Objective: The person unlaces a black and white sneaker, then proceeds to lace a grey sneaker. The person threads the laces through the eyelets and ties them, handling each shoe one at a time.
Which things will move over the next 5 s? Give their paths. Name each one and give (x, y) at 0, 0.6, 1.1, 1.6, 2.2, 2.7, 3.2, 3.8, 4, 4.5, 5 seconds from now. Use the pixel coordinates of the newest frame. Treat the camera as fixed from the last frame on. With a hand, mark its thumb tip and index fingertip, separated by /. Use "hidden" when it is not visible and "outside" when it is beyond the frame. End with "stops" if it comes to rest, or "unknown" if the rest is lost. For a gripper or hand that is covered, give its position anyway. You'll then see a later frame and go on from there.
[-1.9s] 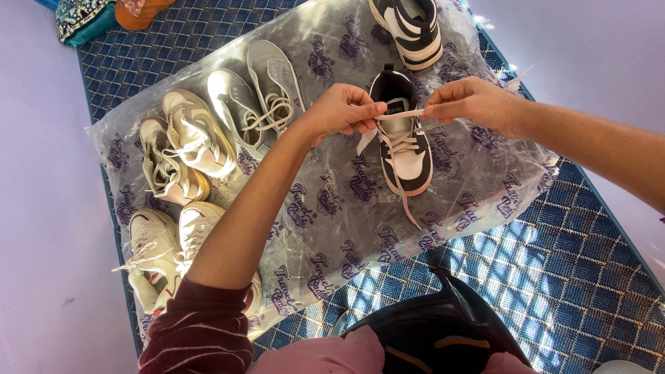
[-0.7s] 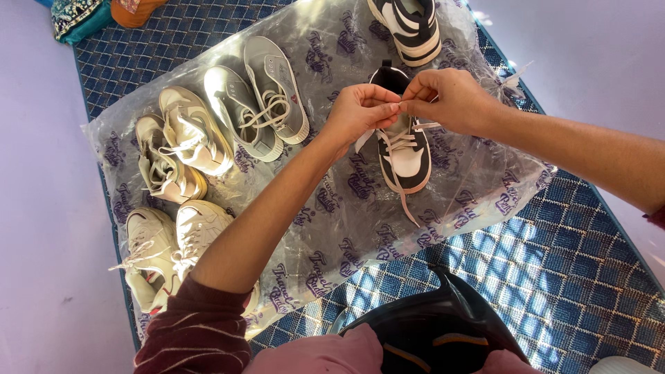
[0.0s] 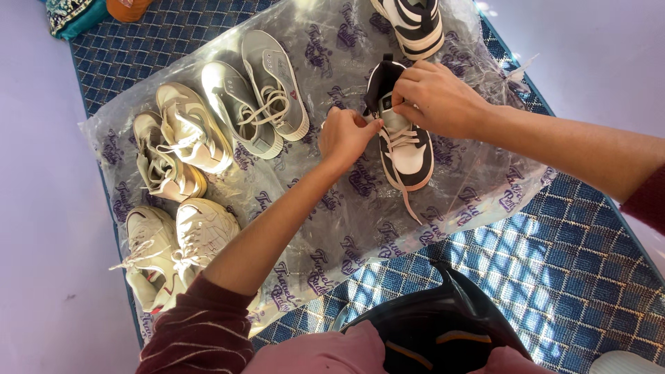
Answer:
left hand: (380, 125)/(362, 132) (372, 123)/(373, 118) (374, 125)/(375, 120) (378, 124)/(377, 120) (379, 126)/(375, 116) (380, 133)/(375, 133) (376, 121)/(373, 124) (371, 124)/(370, 121) (356, 123)/(355, 116) (359, 178)/(353, 175) (376, 139)/(369, 143)
right hand: (402, 111)/(403, 105) (387, 118)/(393, 116) (390, 120)/(394, 116) (387, 122)/(396, 120) (384, 115)/(390, 116) (389, 117)/(389, 121) (407, 89)/(414, 71) (414, 89)/(416, 75) (415, 92)/(415, 75) (413, 96)/(416, 76) (414, 97)/(416, 76)

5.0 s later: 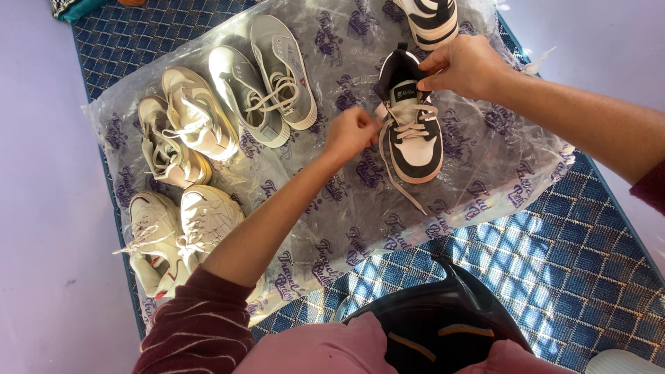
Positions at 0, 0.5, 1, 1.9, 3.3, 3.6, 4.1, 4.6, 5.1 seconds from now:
left hand: (383, 129)/(375, 133) (382, 117)/(377, 113) (344, 126)/(338, 126) (391, 143)/(383, 130) (419, 95)/(418, 72) (421, 91)/(419, 85) (420, 81)/(415, 76) (418, 76)/(415, 74) (413, 93)/(407, 90)
right hand: (424, 88)/(427, 65) (423, 88)/(425, 67) (431, 85)/(426, 68) (427, 76)/(428, 61) (438, 77)/(436, 59) (438, 77)/(436, 61) (437, 77)/(442, 60) (434, 65)/(440, 50) (432, 104)/(437, 105)

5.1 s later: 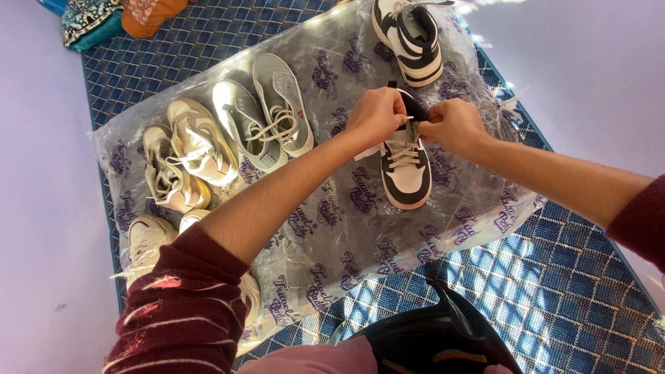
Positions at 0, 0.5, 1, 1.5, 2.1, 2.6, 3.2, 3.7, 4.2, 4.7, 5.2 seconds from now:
left hand: (404, 119)/(398, 116) (404, 125)/(404, 122) (403, 125)/(404, 127) (407, 126)/(407, 126) (409, 120)/(407, 123) (381, 115)/(368, 104) (382, 113)/(372, 116) (371, 118)/(365, 115) (374, 147)/(379, 138) (368, 138)/(367, 133) (402, 165)/(393, 158)
right hand: (422, 129)/(426, 130) (430, 121)/(423, 117) (428, 120)/(421, 119) (427, 118)/(420, 117) (425, 133)/(425, 130) (443, 127)/(440, 126) (447, 116)/(444, 112) (458, 121)/(457, 124) (428, 136)/(428, 130) (436, 128)/(438, 127) (415, 166)/(424, 159)

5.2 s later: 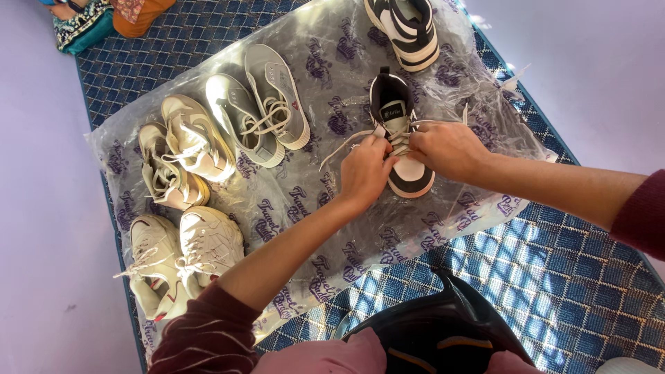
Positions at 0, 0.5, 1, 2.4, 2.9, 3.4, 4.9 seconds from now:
left hand: (397, 157)/(388, 151) (396, 154)/(390, 155) (394, 148)/(388, 148) (376, 151)/(373, 149) (377, 147)/(380, 142) (381, 144)/(378, 144) (401, 159)/(385, 140)
right hand: (411, 158)/(420, 150) (414, 149)/(420, 148) (410, 145)/(416, 142) (410, 149)/(412, 142) (410, 143)/(415, 136) (399, 147)/(412, 145) (416, 150)/(415, 141)

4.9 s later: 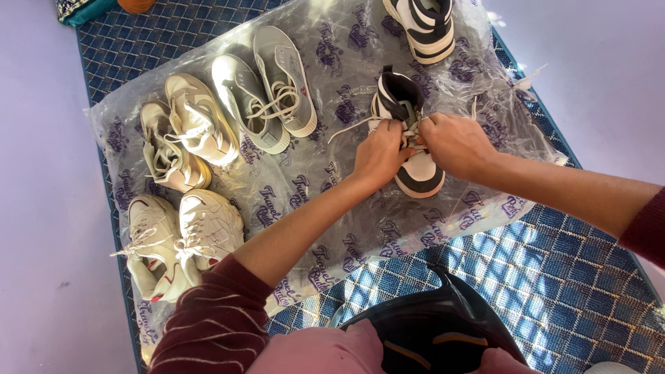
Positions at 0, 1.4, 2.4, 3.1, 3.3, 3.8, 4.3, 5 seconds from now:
left hand: (414, 153)/(399, 132) (393, 145)/(397, 138) (401, 136)/(394, 134) (392, 135)/(386, 136) (390, 133)/(389, 136) (374, 141)/(382, 130) (378, 105)/(379, 120) (335, 115)/(334, 130)
right hand: (430, 144)/(430, 135) (437, 143)/(431, 141) (426, 132)/(435, 128) (432, 132)/(444, 130) (435, 127)/(441, 125) (445, 128)/(441, 113) (439, 122)/(438, 120) (501, 114)/(500, 114)

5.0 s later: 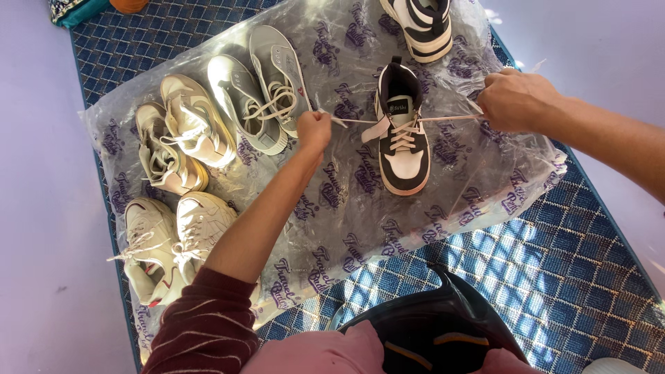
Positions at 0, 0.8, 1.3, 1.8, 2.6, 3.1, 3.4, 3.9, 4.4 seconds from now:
cream shoelace: (403, 128) (400, 128) (400, 129) (402, 131) (407, 132) (410, 140) (421, 143) (411, 136) (405, 124)
left hand: (328, 113)/(328, 128) (378, 119)/(374, 105) (365, 121)/(366, 115) (390, 139)/(369, 121) (392, 158)/(390, 157) (430, 178)/(414, 172) (416, 152)/(415, 135) (410, 127)/(421, 122) (419, 91)/(409, 100)
right hand: (495, 112)/(494, 112) (420, 121)/(423, 115) (427, 119)/(434, 116) (425, 117)/(432, 110) (421, 134)/(422, 126) (407, 143)/(411, 151) (416, 140)/(414, 145) (424, 143)/(430, 143) (445, 113)/(450, 103)

